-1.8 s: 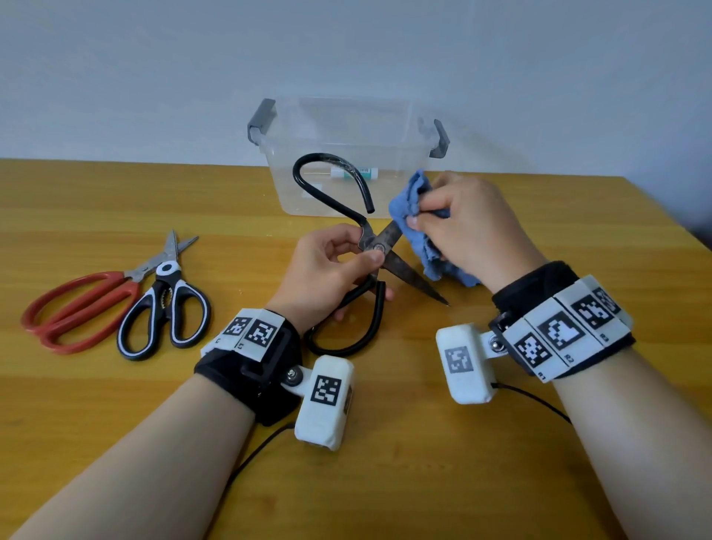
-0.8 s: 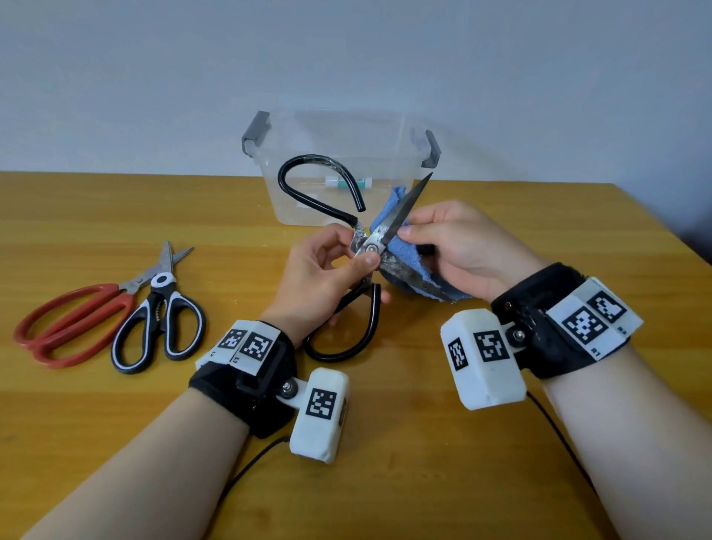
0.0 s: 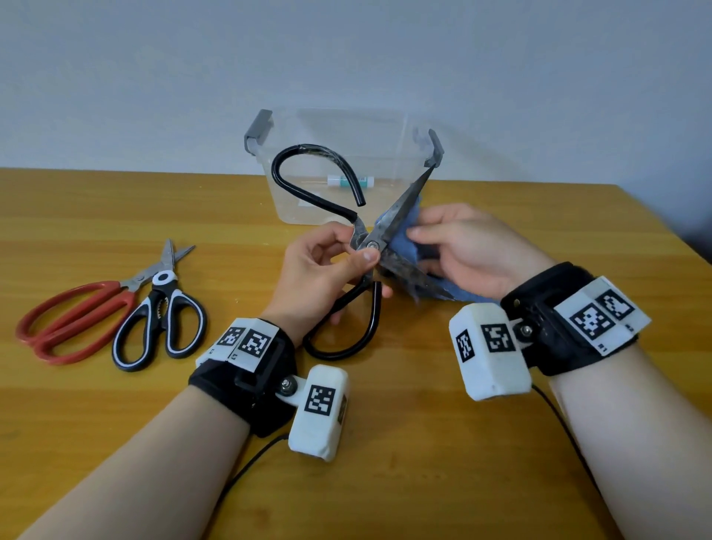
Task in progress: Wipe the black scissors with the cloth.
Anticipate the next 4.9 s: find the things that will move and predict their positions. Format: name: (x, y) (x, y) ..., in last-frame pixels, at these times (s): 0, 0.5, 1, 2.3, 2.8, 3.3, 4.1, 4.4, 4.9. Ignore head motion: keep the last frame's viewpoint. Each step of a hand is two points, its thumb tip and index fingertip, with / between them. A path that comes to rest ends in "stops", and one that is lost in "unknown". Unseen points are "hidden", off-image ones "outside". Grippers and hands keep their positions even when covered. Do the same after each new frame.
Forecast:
black scissors: (365, 239) (365, 240) (352, 237) (359, 239) (333, 223) (328, 222) (350, 233) (352, 230) (339, 226)
blue cloth: (408, 245) (422, 222) (385, 239) (407, 280) (402, 281) (418, 267) (392, 251) (399, 276) (392, 272)
left hand: (373, 250)/(354, 259) (376, 251)/(359, 255) (369, 248)/(358, 253) (367, 244)/(357, 257) (339, 225)/(335, 231) (334, 220)/(329, 231) (359, 236)/(348, 248) (359, 234)/(353, 244) (345, 227)/(338, 236)
right hand: (408, 235)/(386, 234) (432, 197)/(414, 182) (379, 241)/(368, 242) (373, 258)/(387, 278) (377, 261)/(411, 275) (402, 228)/(409, 265) (365, 249)/(361, 242) (365, 253)/(361, 270) (369, 253)/(380, 277)

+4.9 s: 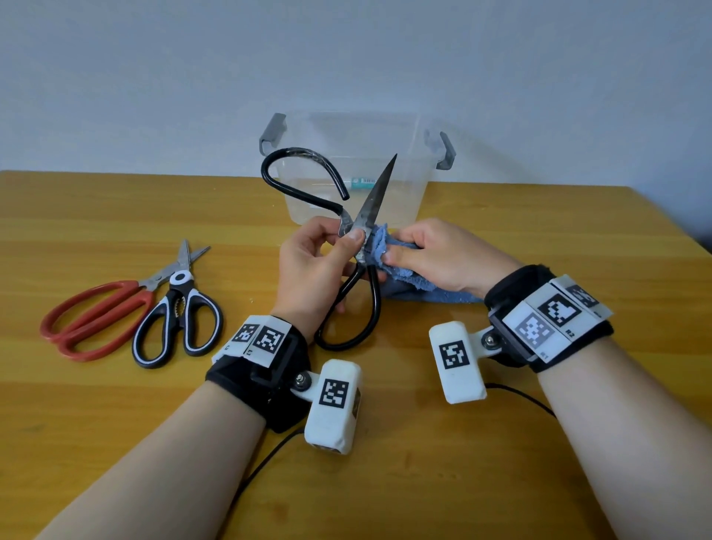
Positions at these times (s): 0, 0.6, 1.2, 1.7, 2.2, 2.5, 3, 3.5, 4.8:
black scissors: (353, 227) (353, 226) (375, 243) (382, 248) (386, 257) (375, 244) (383, 249) (375, 244) (373, 241)
blue cloth: (405, 273) (418, 228) (401, 241) (411, 239) (437, 230) (414, 231) (411, 238) (432, 227) (433, 232)
left hand: (359, 228)/(352, 237) (360, 231)/(350, 241) (390, 254)/(380, 261) (390, 259)/(380, 265) (390, 264)/(378, 271) (384, 250)/(366, 263) (392, 258)/(379, 265) (383, 249)/(366, 263) (379, 247)/(360, 263)
right hand: (382, 254)/(393, 277) (419, 204)/(408, 219) (386, 247)/(377, 251) (403, 226)/(396, 230) (445, 205)/(427, 214) (417, 215)/(393, 227) (392, 232)/(385, 242) (455, 194)/(410, 210) (444, 204)/(420, 213)

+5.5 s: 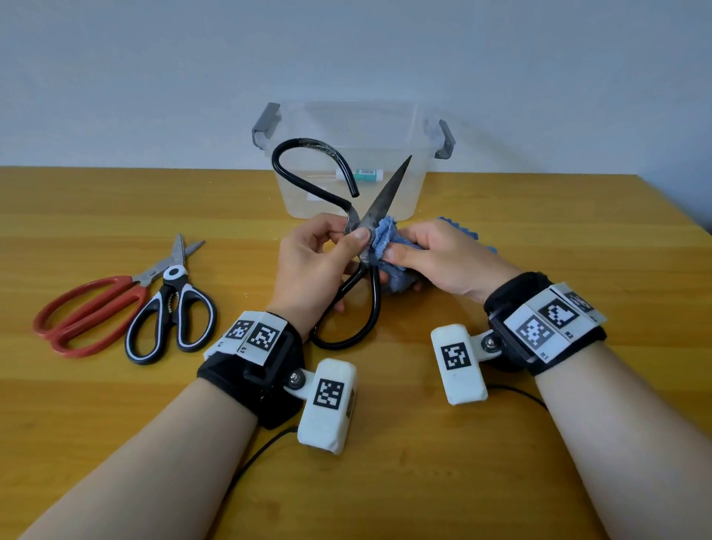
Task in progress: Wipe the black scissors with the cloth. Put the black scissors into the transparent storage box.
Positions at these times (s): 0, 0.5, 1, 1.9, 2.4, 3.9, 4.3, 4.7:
black scissors: (358, 228) (342, 217) (311, 207) (272, 114) outside (394, 27) (361, 99) (369, 146)
blue cloth: (397, 258) (413, 259) (438, 243) (447, 259) stops
left hand: (363, 231)/(353, 241) (348, 219)/(340, 236) (316, 208)/(306, 228) (297, 137)/(302, 151) (163, 4)/(219, 26) (259, 61)/(268, 71) (233, 126)/(247, 102) (250, 134)/(259, 118)
right hand: (379, 247)/(375, 265) (406, 248)/(396, 253) (439, 229)/(430, 232) (382, 132)/(379, 186) (439, 12)/(412, 68) (473, 59)/(466, 51) (410, 91)/(407, 86) (380, 59)/(368, 54)

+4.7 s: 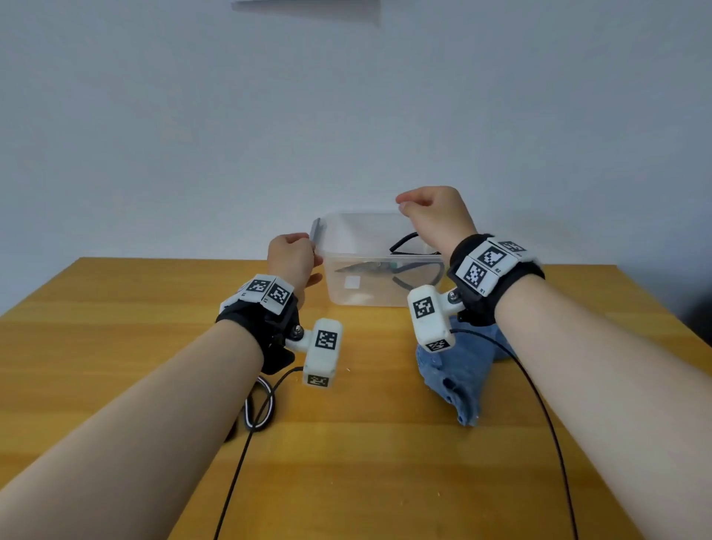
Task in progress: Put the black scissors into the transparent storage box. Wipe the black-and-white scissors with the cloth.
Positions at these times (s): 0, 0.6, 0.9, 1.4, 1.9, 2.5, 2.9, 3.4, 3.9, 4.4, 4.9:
blue cloth: (461, 364) (461, 364) (461, 364) (461, 364) (461, 364) (461, 364) (461, 364) (466, 380) (412, 316) (413, 316) (426, 285)
black-and-white scissors: (256, 403) (296, 415) (317, 422) (376, 406) (384, 342) (368, 276) (399, 298) (379, 301) (350, 282) (372, 298) (356, 301)
left hand: (304, 250)/(310, 236) (314, 361)/(304, 361) (361, 383)/(355, 399) (347, 386)/(346, 391) (359, 330)/(365, 315) (337, 266)/(346, 277) (404, 278)/(402, 274) (379, 282)/(384, 291) (360, 263)/(361, 271) (369, 252)/(388, 280) (369, 282)/(372, 291)
right hand: (405, 204)/(396, 198) (410, 370)/(413, 378) (422, 386)/(436, 398) (385, 388)/(397, 383) (386, 361)/(389, 341) (403, 294)/(398, 279) (423, 321)/(413, 308) (446, 355)/(466, 361) (425, 273)/(430, 287) (419, 247)/(407, 251) (430, 267)/(424, 246)

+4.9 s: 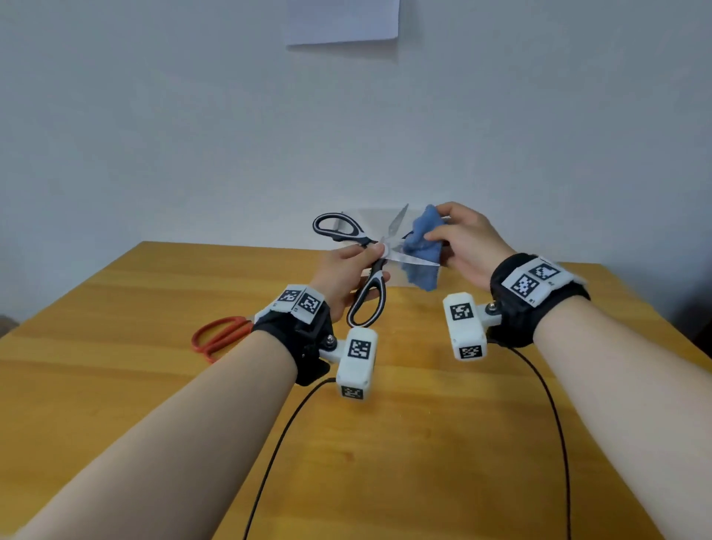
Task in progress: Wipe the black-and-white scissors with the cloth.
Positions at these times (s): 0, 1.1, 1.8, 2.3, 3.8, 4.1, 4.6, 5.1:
blue cloth: (423, 247) (429, 287) (421, 288) (420, 292) (425, 278) stops
black-and-white scissors: (372, 249) (398, 293) (401, 296) (401, 296) (395, 292) (399, 294) stops
left hand: (382, 247)/(383, 255) (401, 296)/(403, 290) (406, 299)/(410, 290) (406, 299)/(409, 298) (401, 295)/(403, 284) (405, 299)/(398, 301) stops
right hand: (428, 238)/(423, 221) (423, 293)/(420, 286) (422, 289)/(425, 278) (417, 292)/(419, 280) (440, 286)/(430, 279) (414, 294)/(412, 283) stops

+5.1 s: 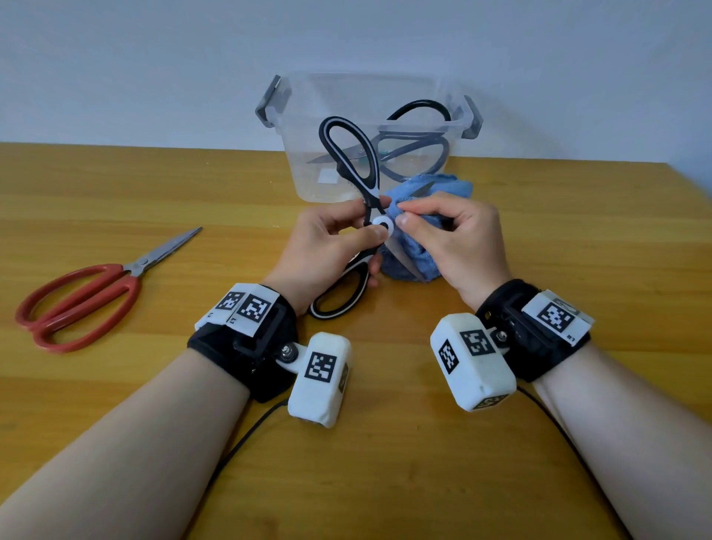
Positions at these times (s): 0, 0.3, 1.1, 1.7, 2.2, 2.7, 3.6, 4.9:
blue cloth: (418, 212) (419, 209) (428, 217) (419, 217) (425, 221) (419, 233) (449, 209) (421, 203)
left hand: (381, 233)/(375, 232) (381, 232)/(372, 231) (379, 231)/(371, 229) (380, 234)/(372, 231) (382, 236)/(378, 226) (381, 233)/(386, 213) (381, 233)/(373, 231) (379, 232)/(387, 214)
right hand: (403, 214)/(400, 205) (404, 217)/(400, 209) (442, 190)/(440, 176) (409, 205)/(405, 195) (430, 198)/(428, 187) (410, 208)/(409, 198) (465, 187)/(467, 169) (400, 219)/(403, 213)

